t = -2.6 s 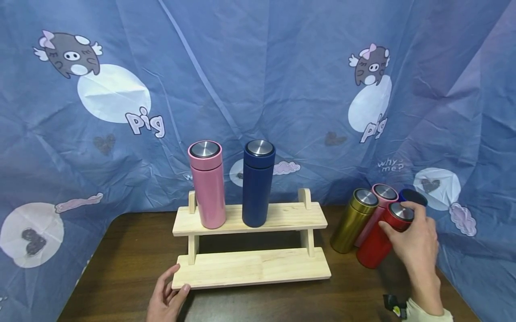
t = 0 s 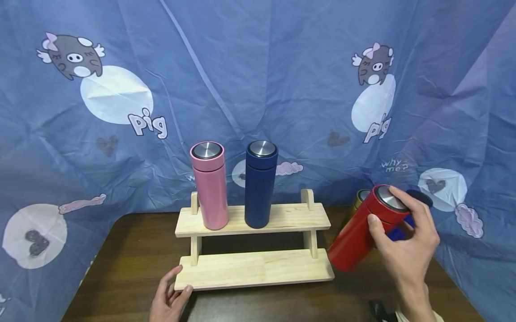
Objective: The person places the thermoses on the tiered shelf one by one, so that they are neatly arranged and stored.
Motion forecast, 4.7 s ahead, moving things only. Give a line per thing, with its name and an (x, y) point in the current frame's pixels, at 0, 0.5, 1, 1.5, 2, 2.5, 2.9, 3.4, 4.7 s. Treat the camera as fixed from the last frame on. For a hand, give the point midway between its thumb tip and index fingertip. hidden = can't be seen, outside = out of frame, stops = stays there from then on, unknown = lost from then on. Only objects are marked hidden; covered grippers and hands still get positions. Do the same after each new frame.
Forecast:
red thermos: (367, 229) (352, 215) (337, 205) (324, 194) (312, 190) (306, 186) stops
right hand: (374, 200) (356, 186) (340, 173) (325, 165) (311, 160) (305, 158) (304, 156) (304, 156) (321, 171)

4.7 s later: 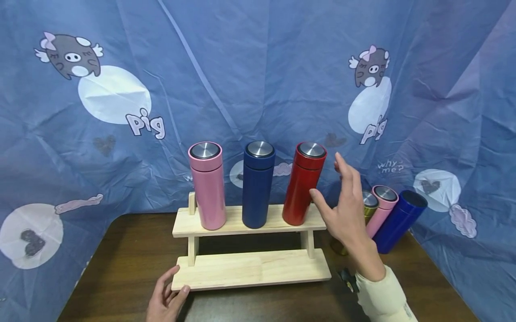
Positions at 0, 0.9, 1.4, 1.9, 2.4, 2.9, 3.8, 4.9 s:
gold thermos: (368, 208) (368, 208) (368, 208) (368, 208) (368, 208) (354, 221) stops
right hand: (318, 172) (347, 190) (358, 196) (357, 199) (355, 199) (352, 201) (352, 204) (361, 201)

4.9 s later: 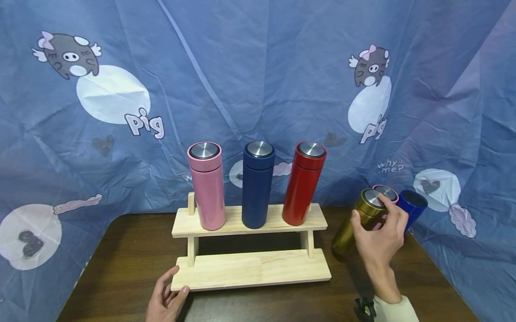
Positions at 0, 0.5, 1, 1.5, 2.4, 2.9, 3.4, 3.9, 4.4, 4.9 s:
gold thermos: (356, 224) (362, 223) (355, 228) (340, 235) (299, 239) (276, 240) (257, 243) (237, 245) (220, 245) (211, 245)
right hand: (361, 201) (365, 201) (359, 204) (343, 211) (299, 217) (274, 217) (252, 220) (233, 221) (216, 222) (207, 224)

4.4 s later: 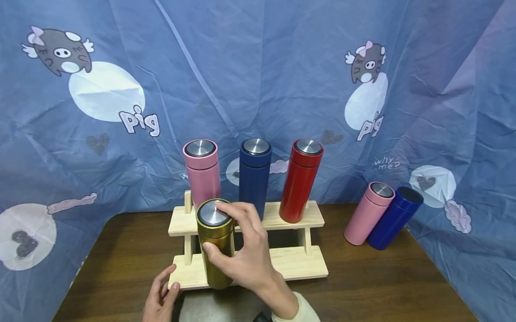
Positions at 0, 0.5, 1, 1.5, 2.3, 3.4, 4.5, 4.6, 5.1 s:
gold thermos: (217, 243) (208, 243) (205, 242) (203, 242) stops
right hand: (213, 220) (203, 222) (202, 224) (199, 225) (197, 223) (203, 224) (252, 219) (260, 217) (298, 209)

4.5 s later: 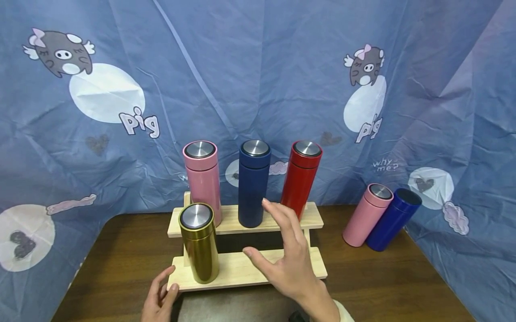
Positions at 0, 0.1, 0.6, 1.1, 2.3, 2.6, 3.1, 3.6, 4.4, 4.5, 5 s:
right hand: (251, 220) (260, 219) (297, 210) (316, 208) (371, 194) (376, 193) (396, 193) (397, 196) (393, 200) stops

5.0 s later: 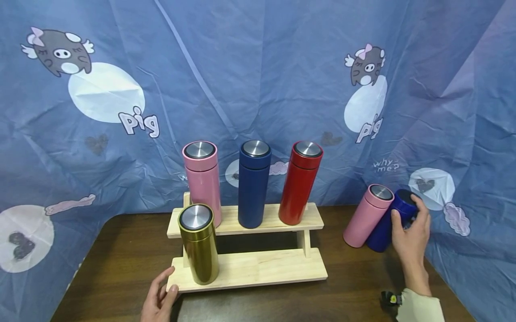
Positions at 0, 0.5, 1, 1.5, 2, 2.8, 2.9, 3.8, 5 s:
royal blue thermos with black top: (391, 221) (391, 221) (396, 222) (406, 219) (409, 216) (382, 221) (379, 222) (350, 230) (301, 238)
right hand: (394, 201) (395, 201) (401, 201) (412, 197) (417, 195) (389, 198) (386, 199) (355, 207) (298, 217)

